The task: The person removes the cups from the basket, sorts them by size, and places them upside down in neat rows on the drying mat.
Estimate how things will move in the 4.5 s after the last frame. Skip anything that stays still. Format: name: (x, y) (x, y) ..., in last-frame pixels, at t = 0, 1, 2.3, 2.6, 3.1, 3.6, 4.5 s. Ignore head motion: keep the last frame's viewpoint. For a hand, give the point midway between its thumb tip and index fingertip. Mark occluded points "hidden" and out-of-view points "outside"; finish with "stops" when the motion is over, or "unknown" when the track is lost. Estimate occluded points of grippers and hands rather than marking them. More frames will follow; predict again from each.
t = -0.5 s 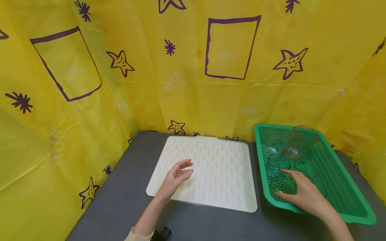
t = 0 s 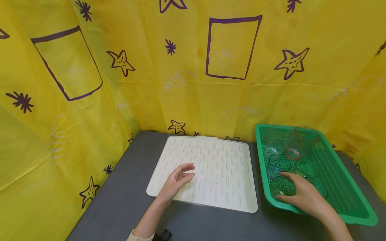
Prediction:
small green glass cup: (282, 188) (283, 185) (245, 177) (233, 183) (224, 188) (223, 187) (218, 182)
left hand: (190, 172) (193, 173) (207, 182) (213, 186) (220, 190) (220, 190) (214, 183)
right hand: (278, 187) (280, 181) (239, 176) (227, 182) (219, 188) stops

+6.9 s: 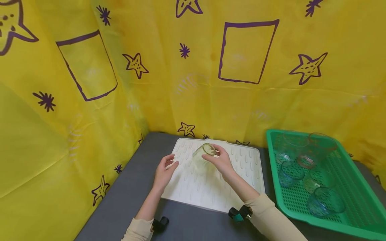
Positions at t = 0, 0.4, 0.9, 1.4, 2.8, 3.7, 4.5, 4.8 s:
small green glass cup: (204, 154) (198, 145) (193, 144) stops
left hand: (174, 160) (168, 162) (169, 164) stops
right hand: (205, 151) (196, 142) (190, 140) (190, 141) (255, 152) (324, 174) (328, 195) (328, 196)

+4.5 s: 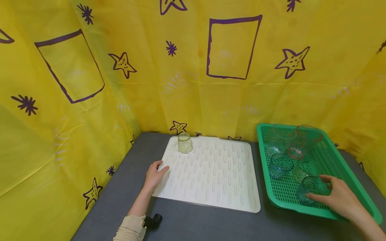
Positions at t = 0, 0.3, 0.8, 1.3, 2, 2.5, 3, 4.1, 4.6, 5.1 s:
blue-gray glass cup: (313, 191) (313, 191) (312, 186) (303, 173) (253, 172) (235, 177) (229, 182) (222, 176) (225, 178) (229, 182)
right hand: (314, 185) (314, 186) (315, 181) (306, 168) (255, 166) (233, 173) (225, 180) (228, 182) (225, 183) (227, 185)

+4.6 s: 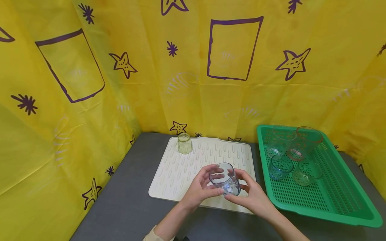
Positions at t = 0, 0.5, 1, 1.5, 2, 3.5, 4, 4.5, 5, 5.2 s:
blue-gray glass cup: (225, 179) (229, 183) (227, 186) (225, 180) (224, 181) (203, 146) stops
left hand: (219, 179) (218, 178) (217, 182) (213, 178) (211, 178) (160, 173) stops
right hand: (226, 184) (227, 187) (226, 189) (228, 182) (227, 180) (202, 143) (200, 142) (202, 142) (218, 144) (232, 144)

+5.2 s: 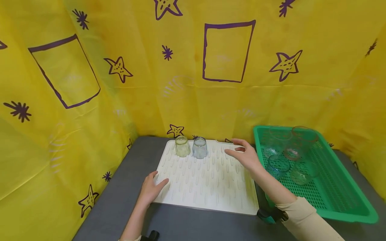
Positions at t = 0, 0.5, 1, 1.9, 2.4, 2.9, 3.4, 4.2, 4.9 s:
larger green glass cup: (303, 173) (303, 173) (303, 173) (305, 172) (305, 172) (310, 166) (295, 161) (253, 168) (231, 177)
left hand: (158, 177) (159, 178) (159, 178) (159, 178) (159, 178) (162, 177) (173, 172) (200, 175) (217, 179)
right hand: (228, 146) (264, 150) (289, 155) (308, 166) (308, 167) (312, 160) (299, 156) (253, 162) (228, 172)

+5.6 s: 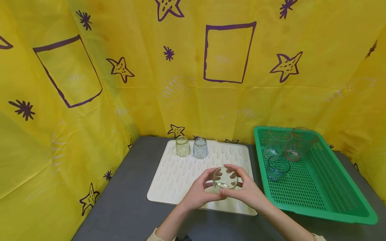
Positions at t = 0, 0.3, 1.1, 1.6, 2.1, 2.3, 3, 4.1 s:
larger green glass cup: (225, 181) (222, 180) (221, 178) (225, 185) (224, 183) (222, 180) (220, 180) (223, 155)
left hand: (221, 183) (219, 180) (216, 178) (215, 180) (212, 180) (210, 177) (208, 177) (160, 172)
right hand: (221, 178) (224, 178) (221, 183) (224, 189) (223, 184) (225, 182) (224, 179) (225, 151)

